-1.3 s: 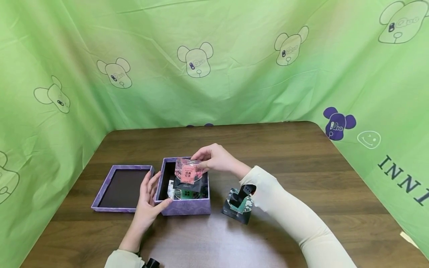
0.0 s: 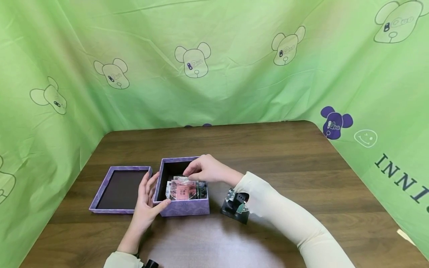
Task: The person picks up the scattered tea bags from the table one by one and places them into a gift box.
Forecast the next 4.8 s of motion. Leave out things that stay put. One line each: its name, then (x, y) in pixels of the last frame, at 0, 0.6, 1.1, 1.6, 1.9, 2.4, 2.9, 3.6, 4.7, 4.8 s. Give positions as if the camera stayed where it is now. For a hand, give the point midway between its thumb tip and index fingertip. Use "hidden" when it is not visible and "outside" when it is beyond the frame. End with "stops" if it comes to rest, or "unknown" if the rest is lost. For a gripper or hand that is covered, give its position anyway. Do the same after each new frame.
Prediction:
green-label tea bag: (236, 208) (236, 208) (236, 208) (237, 205) (238, 204) (239, 200) (239, 192) (232, 176) (209, 168) (205, 169)
right hand: (199, 177) (220, 172) (243, 186) (251, 198) (252, 201) (256, 192) (257, 182) (250, 166) (227, 155) (222, 156)

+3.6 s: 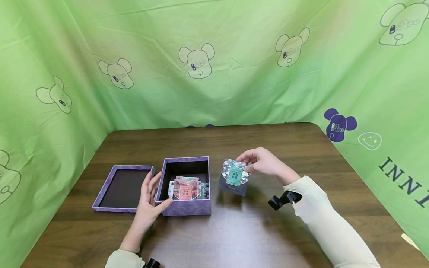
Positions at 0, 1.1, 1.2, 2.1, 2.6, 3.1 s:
green-label tea bag: (235, 177) (212, 168) (208, 169) (189, 186) (187, 192) hidden
right hand: (252, 167) (229, 156) (225, 157) (206, 176) (202, 183) unknown

